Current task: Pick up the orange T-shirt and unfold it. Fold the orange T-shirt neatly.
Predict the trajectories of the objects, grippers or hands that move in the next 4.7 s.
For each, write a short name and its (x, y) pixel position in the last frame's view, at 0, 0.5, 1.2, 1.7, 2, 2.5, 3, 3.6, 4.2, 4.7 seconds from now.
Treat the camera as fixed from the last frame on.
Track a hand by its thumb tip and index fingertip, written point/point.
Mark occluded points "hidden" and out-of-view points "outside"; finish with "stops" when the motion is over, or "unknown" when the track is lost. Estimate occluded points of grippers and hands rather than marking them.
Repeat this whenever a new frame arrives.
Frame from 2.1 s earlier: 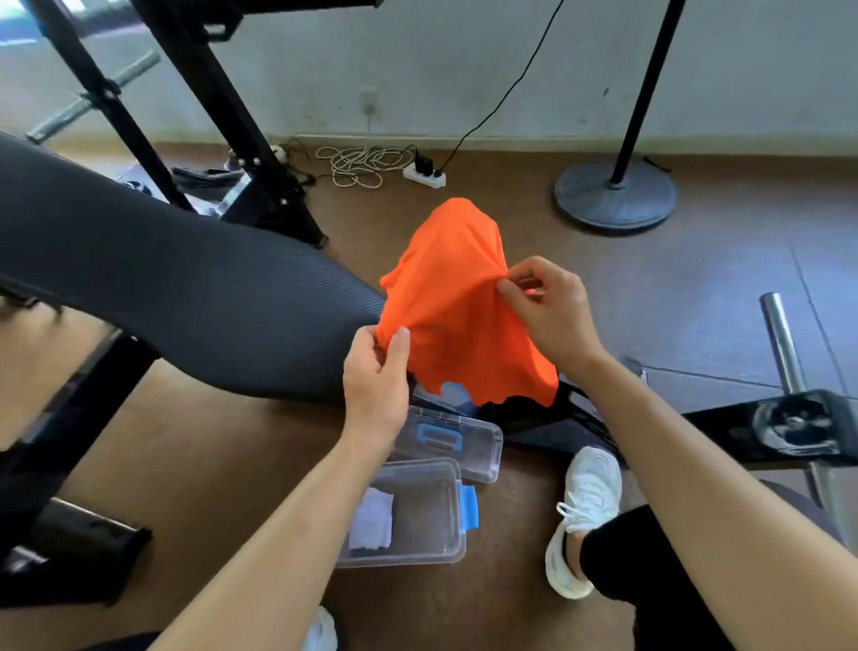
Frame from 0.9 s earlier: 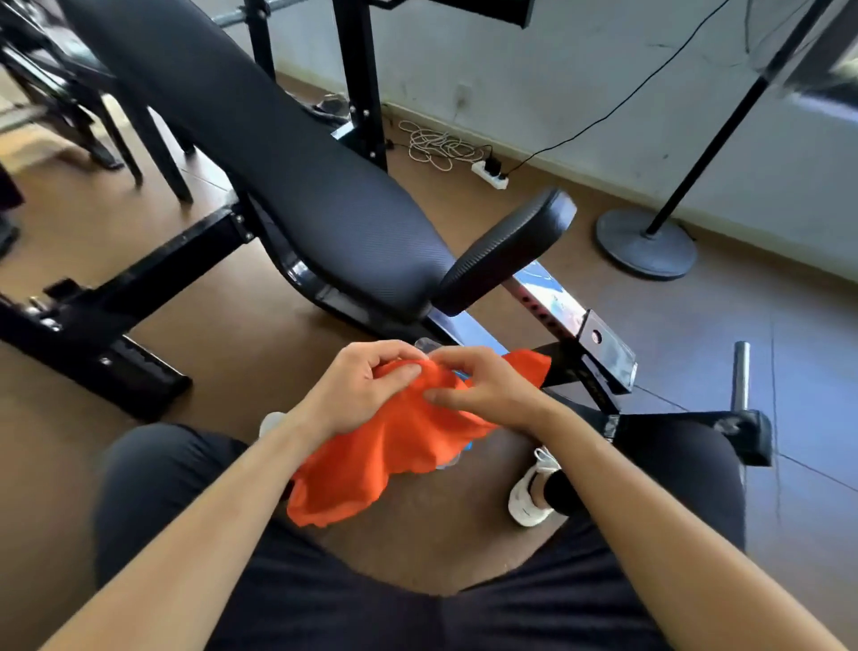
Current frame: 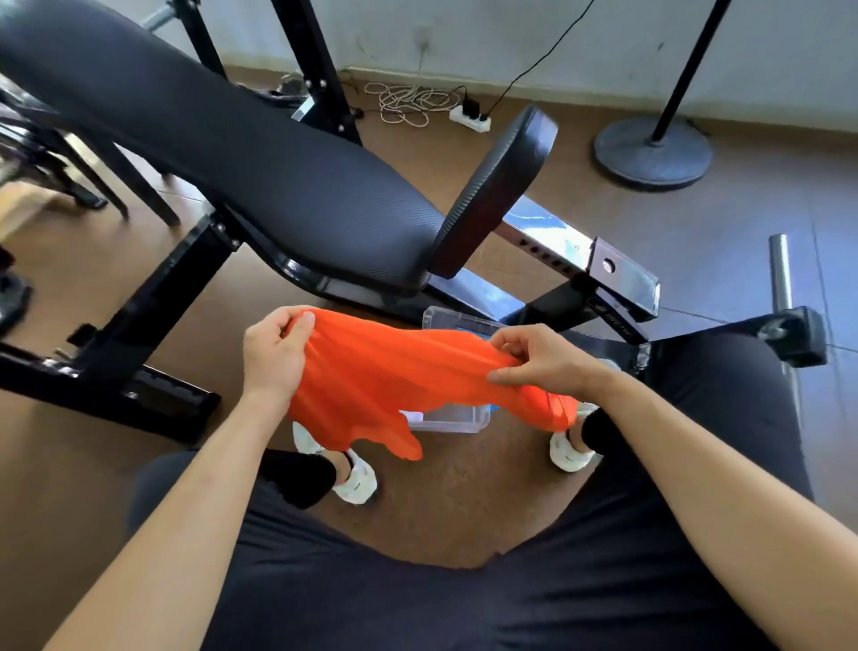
orange T-shirt: (409, 373) (414, 375) (412, 368) (390, 385) (402, 355) (446, 333) (441, 345) (448, 356) (435, 339) (448, 345)
left hand: (305, 314)/(315, 313) (268, 316)/(276, 315) (411, 340)/(411, 318) (393, 327)/(403, 337) (414, 374)/(407, 359) (356, 358)/(371, 345) (320, 333)/(335, 306) (345, 364)/(342, 333) (331, 270)/(313, 294) (384, 276)/(382, 284)
right hand: (486, 377)/(485, 365) (557, 372)/(547, 372) (433, 297)/(413, 279) (423, 321)/(422, 310) (407, 268)/(419, 282) (517, 172)/(512, 180) (553, 210)/(549, 217) (555, 226)/(556, 229) (557, 221)/(559, 229) (503, 237)/(501, 246)

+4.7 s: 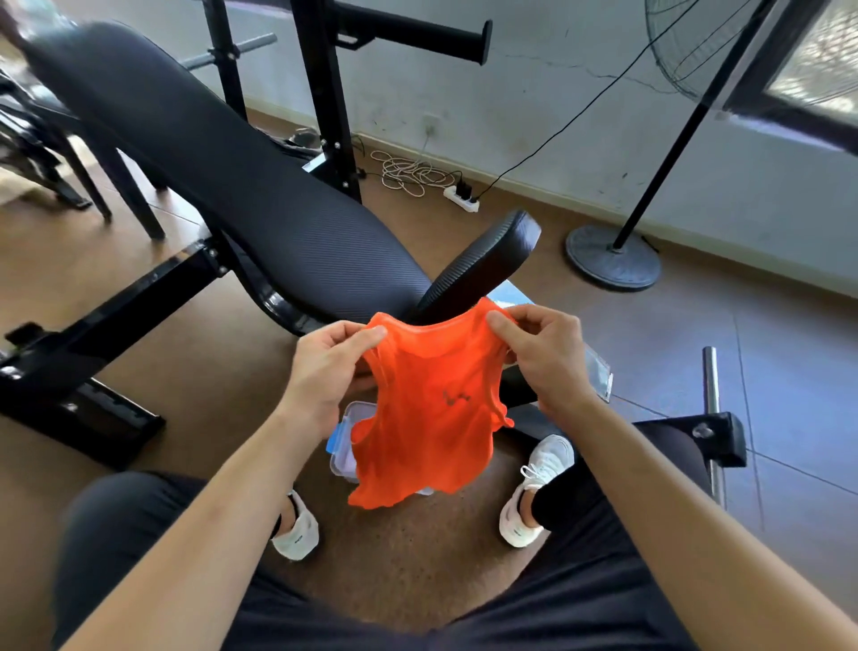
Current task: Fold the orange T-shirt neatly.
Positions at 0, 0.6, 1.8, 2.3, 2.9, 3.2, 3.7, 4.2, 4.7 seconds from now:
orange T-shirt: (432, 403) (431, 452) (467, 400) (443, 362) (468, 360) (479, 363) (492, 351) (503, 324) (495, 364)
left hand: (384, 332)/(381, 339) (410, 383)/(445, 390) (445, 320)/(442, 320) (427, 242)/(423, 236) (457, 394)/(446, 380) (460, 390)/(453, 391) (485, 407)/(478, 387) (497, 367)/(475, 362) (434, 369)/(440, 368)
right hand: (491, 316)/(489, 323) (428, 404)/(431, 386) (530, 357)/(524, 341) (549, 302)/(480, 284) (518, 238)/(495, 195) (555, 238)/(536, 199) (531, 254)/(535, 217) (549, 226)/(565, 186) (588, 235)/(597, 206)

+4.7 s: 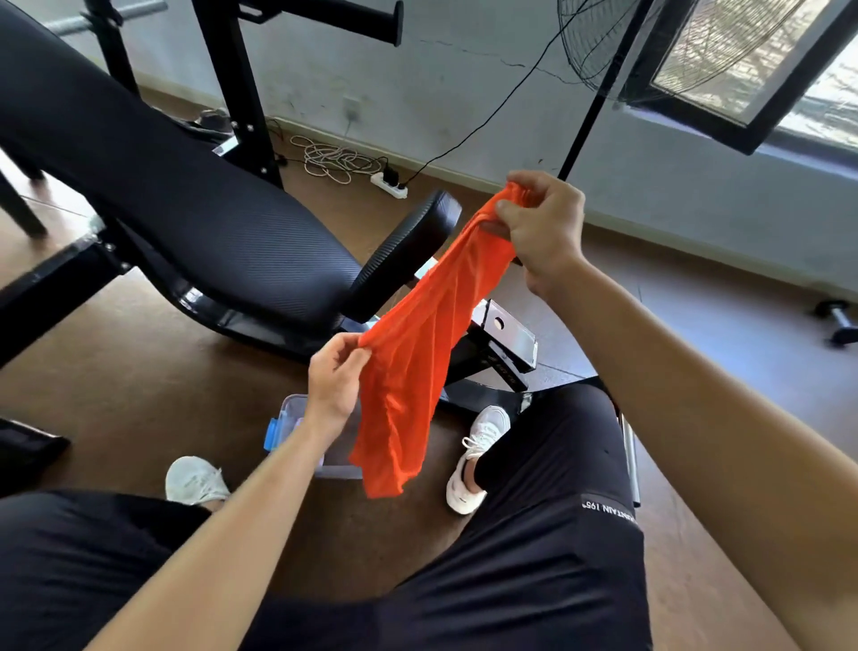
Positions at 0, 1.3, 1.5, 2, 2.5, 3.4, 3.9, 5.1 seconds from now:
orange T-shirt: (422, 336) (397, 331) (382, 332) (347, 398) (346, 402) (353, 400) (346, 418) (355, 407)
left hand: (365, 347)/(371, 345) (349, 379)/(348, 392) (329, 371)/(329, 377) (328, 363)/(339, 363) (312, 339)/(329, 335) (292, 375)/(284, 377) (304, 409)/(298, 380) (293, 385)/(295, 376)
right hand: (497, 205)/(503, 178) (497, 176)/(497, 161) (510, 214)/(514, 202) (445, 338)/(450, 314) (391, 408)/(384, 421) (424, 355)/(425, 353) (418, 388)/(394, 376) (422, 356)/(422, 359)

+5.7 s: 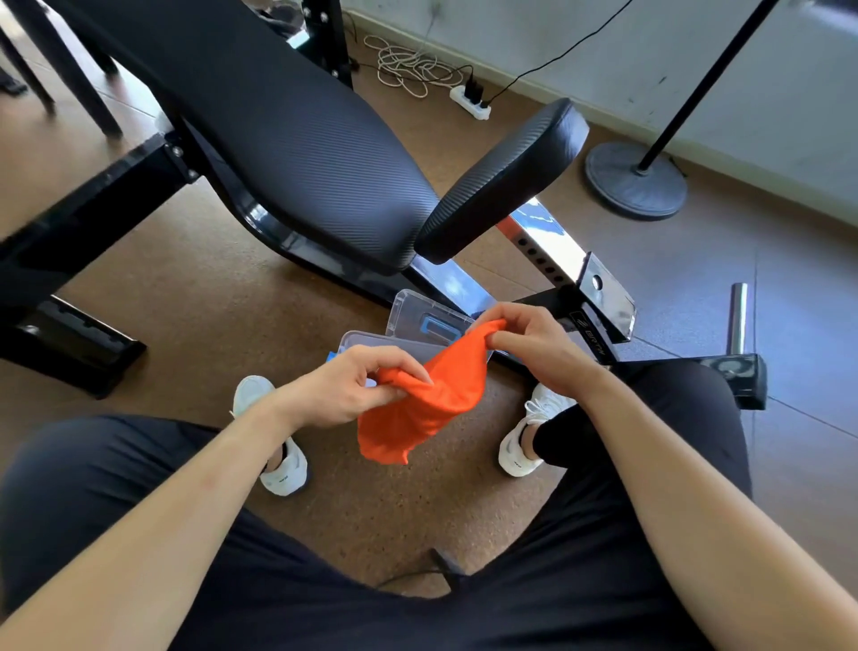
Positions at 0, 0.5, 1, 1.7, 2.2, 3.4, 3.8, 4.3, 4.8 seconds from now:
orange T-shirt: (429, 396) (419, 401) (413, 420) (451, 391) (513, 359) (441, 376) (430, 365) (430, 376) (446, 354)
left hand: (407, 389)/(427, 380) (429, 384)/(427, 361) (425, 379)/(422, 362) (441, 386)/(445, 327) (469, 406)/(467, 383) (417, 374)/(437, 351) (441, 367)/(428, 336) (419, 374)/(428, 335) (432, 361)/(427, 339)
right hand: (489, 343)/(475, 336) (433, 372)/(432, 348) (433, 380)/(441, 341) (503, 364)/(437, 349) (611, 330)/(569, 282) (511, 365)/(484, 334) (452, 441)/(415, 430) (441, 362)/(445, 308) (476, 331)/(486, 286)

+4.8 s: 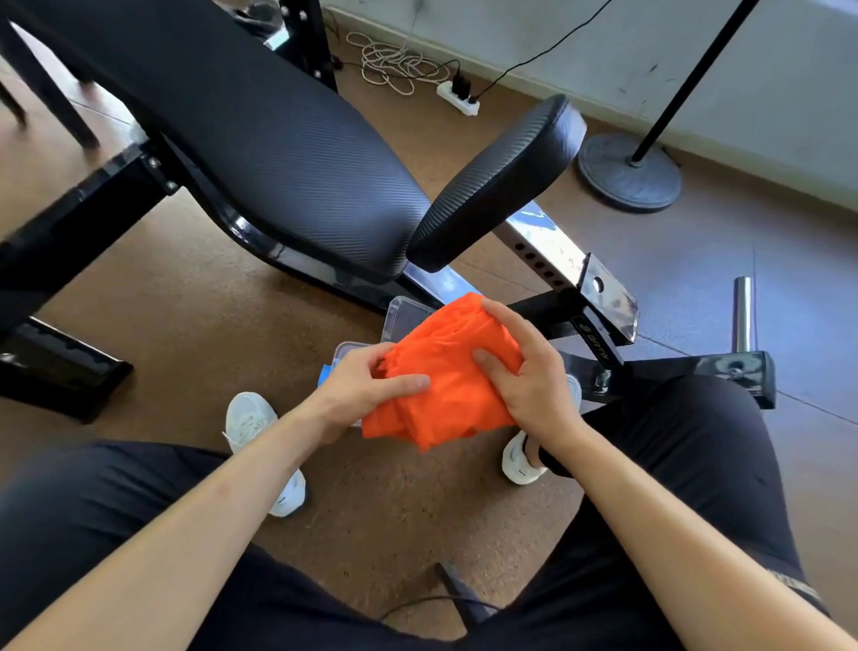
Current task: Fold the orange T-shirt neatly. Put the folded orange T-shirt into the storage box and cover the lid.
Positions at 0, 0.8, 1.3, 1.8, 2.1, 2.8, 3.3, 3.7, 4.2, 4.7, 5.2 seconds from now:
orange T-shirt: (445, 376) (439, 370) (432, 369) (427, 399) (436, 386) (424, 374) (422, 376) (424, 363) (413, 369) (414, 382) (405, 386)
left hand: (431, 385)/(423, 359) (404, 367)/(410, 327) (423, 379)/(429, 337) (427, 376)/(422, 333) (436, 374)/(433, 333) (424, 369)/(419, 351) (409, 362)/(425, 365) (428, 384)/(402, 330) (413, 384)/(404, 351) (408, 402)/(407, 373) (398, 410)/(402, 389)
right hand: (476, 350)/(485, 301) (483, 345)/(495, 320) (417, 384)/(445, 307) (428, 374)/(442, 368) (456, 350)/(464, 356) (448, 365)/(454, 330) (421, 387)/(440, 328) (426, 369)/(434, 326) (414, 388)/(414, 348) (423, 408)/(416, 400) (408, 413)/(409, 400)

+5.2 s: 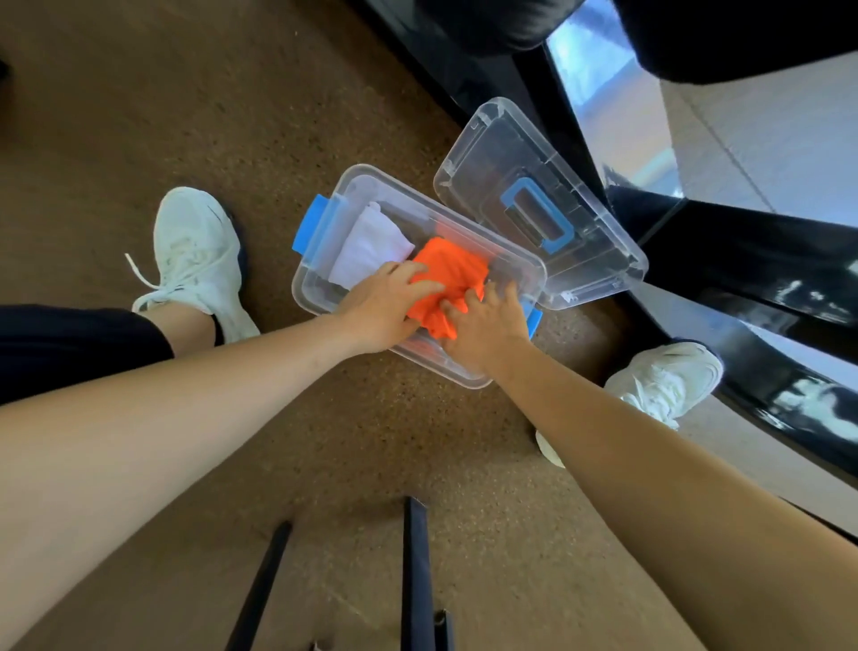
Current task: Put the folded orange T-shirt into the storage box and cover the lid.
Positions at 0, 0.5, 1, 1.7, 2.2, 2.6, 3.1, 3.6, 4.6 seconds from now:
orange T-shirt: (446, 282) (452, 284) (454, 287) (440, 305) stops
clear plastic lid with blue handle: (539, 208) (539, 208) (534, 215) (483, 242) (424, 281) (424, 281) (419, 284) (425, 287) (462, 287)
left hand: (420, 321)/(441, 285) (455, 315)/(444, 277) (452, 316)/(447, 268) (318, 273)/(304, 238) (325, 279)/(310, 243) (322, 280)/(310, 241) (318, 270)/(287, 218) (316, 272)/(309, 221) (351, 279)/(356, 249)
right hand: (435, 329)/(446, 299) (504, 325)/(513, 286) (600, 268)/(604, 245) (502, 346)/(510, 315) (455, 383)/(446, 348) (509, 334)/(539, 323) (492, 350)/(515, 341) (491, 350)/(513, 341) (536, 364)/(548, 344)

